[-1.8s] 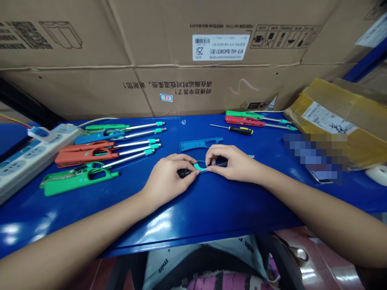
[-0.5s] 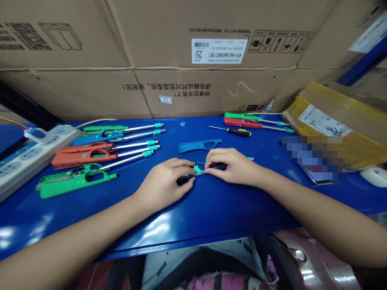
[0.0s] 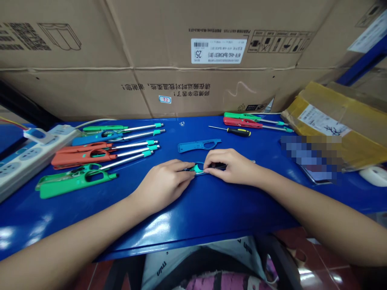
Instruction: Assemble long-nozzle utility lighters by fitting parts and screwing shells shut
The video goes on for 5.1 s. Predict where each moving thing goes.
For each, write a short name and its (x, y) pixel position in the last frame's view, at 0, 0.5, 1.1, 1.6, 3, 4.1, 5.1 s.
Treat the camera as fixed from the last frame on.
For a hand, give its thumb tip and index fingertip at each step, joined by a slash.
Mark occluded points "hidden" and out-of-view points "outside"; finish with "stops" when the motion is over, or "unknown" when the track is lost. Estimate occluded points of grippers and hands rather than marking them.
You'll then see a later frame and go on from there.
blue lighter shell cover: (199, 146) (199, 146) (199, 146) (199, 146) (199, 146) (198, 153) (196, 161)
left hand: (192, 177)/(197, 176) (192, 176)/(195, 174) (193, 178)/(199, 176) (193, 179)/(199, 176) (188, 177)/(194, 166) (180, 158)/(181, 157) (191, 169)/(193, 156)
right hand: (206, 170)/(205, 173) (204, 172)/(206, 174) (209, 172)/(207, 173) (212, 171)/(207, 173) (216, 164)/(220, 164) (219, 149)/(219, 151) (213, 164)/(208, 151)

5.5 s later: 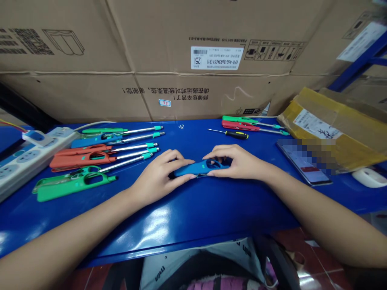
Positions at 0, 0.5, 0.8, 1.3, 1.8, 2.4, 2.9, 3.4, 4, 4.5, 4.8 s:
blue long-nozzle lighter body: (202, 172) (202, 172) (202, 172) (201, 172) (201, 172) (201, 169) (200, 171) (201, 171) (203, 167) (203, 163) (203, 163)
left hand: (193, 176)/(196, 162) (191, 180)/(192, 168) (190, 178)/(192, 169) (192, 179)/(192, 170) (191, 180)/(191, 171) (192, 175)/(194, 163) (195, 177)/(194, 166) (193, 176)/(194, 166) (189, 173)/(190, 166) (186, 168)/(189, 161) (185, 168)/(189, 159)
right hand: (210, 175)/(203, 162) (207, 176)/(202, 166) (208, 175)/(201, 165) (209, 176)/(200, 166) (207, 177)/(199, 165) (209, 172)/(201, 165) (207, 175)/(199, 167) (208, 174)/(202, 165) (211, 168)/(212, 164) (213, 165)/(213, 161) (214, 166)/(214, 162)

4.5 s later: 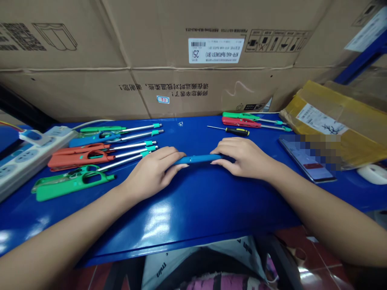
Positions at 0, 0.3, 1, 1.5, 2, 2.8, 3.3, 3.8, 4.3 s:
blue long-nozzle lighter body: (203, 160) (202, 161) (201, 166) (201, 162) (200, 160) (203, 161) (202, 164) (206, 168) (206, 174)
blue lighter shell cover: (198, 159) (198, 159) (195, 164) (195, 161) (195, 158) (198, 160) (195, 163) (200, 168) hidden
black and yellow screwdriver: (233, 130) (233, 130) (233, 130) (233, 130) (233, 130) (233, 130) (230, 133) (203, 136) (201, 134)
left hand: (185, 166)/(188, 159) (184, 166)/(187, 157) (190, 174)/(198, 162) (184, 170)/(192, 162) (184, 154)/(179, 170) (187, 166)/(189, 162) (187, 172)/(188, 163) (194, 177)/(196, 163) (190, 166)/(196, 164)
right hand: (212, 163)/(212, 159) (214, 164)/(214, 159) (207, 171)/(198, 161) (216, 164)/(205, 159) (211, 163)/(204, 158) (209, 166)/(209, 157) (232, 137)/(229, 133) (204, 140)/(204, 138) (201, 138)/(202, 135)

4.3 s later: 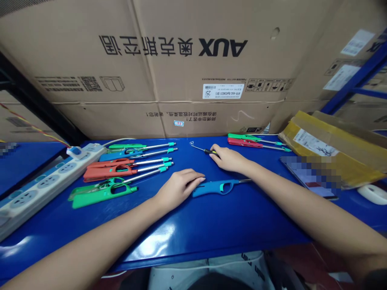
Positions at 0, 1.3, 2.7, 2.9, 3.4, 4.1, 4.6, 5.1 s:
blue long-nozzle lighter body: (218, 188) (228, 191) (228, 191) (228, 191) (228, 191) (228, 191) (228, 190) (224, 192)
black and yellow screwdriver: (211, 152) (235, 157) (233, 162) (232, 162) (227, 164) (225, 168) (237, 151) (231, 164)
tiny metal screw: hidden (207, 180) (206, 179) (206, 179) (201, 180) (204, 180) (212, 178) (212, 190)
left hand: (204, 180)/(208, 179) (217, 202)/(216, 181) (205, 183)/(207, 182) (206, 183)/(206, 183) (201, 181)/(199, 184) (203, 183)/(202, 185) (211, 201)/(210, 179) (213, 205)/(212, 192)
right hand: (211, 155)/(211, 153) (238, 138)/(235, 153) (236, 146)/(233, 158) (234, 148)/(232, 159) (223, 154)/(225, 163) (221, 160)/(220, 165) (235, 145)/(235, 141) (225, 163)/(225, 157)

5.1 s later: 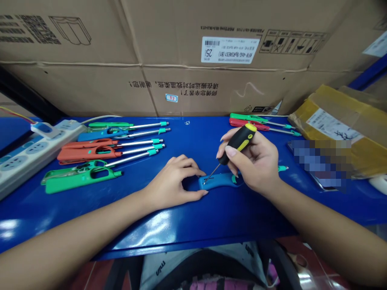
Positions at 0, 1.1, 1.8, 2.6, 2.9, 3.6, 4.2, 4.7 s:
black and yellow screwdriver: (232, 149) (226, 151) (224, 153) (230, 159) (230, 159) (230, 163) (220, 158) (227, 163)
right hand: (224, 148)/(225, 140) (214, 162)/(220, 128) (222, 160)/(217, 131) (223, 167)/(225, 142) (223, 168)/(224, 143) (224, 175)/(222, 149) (229, 166)/(215, 137) (222, 182)/(218, 149)

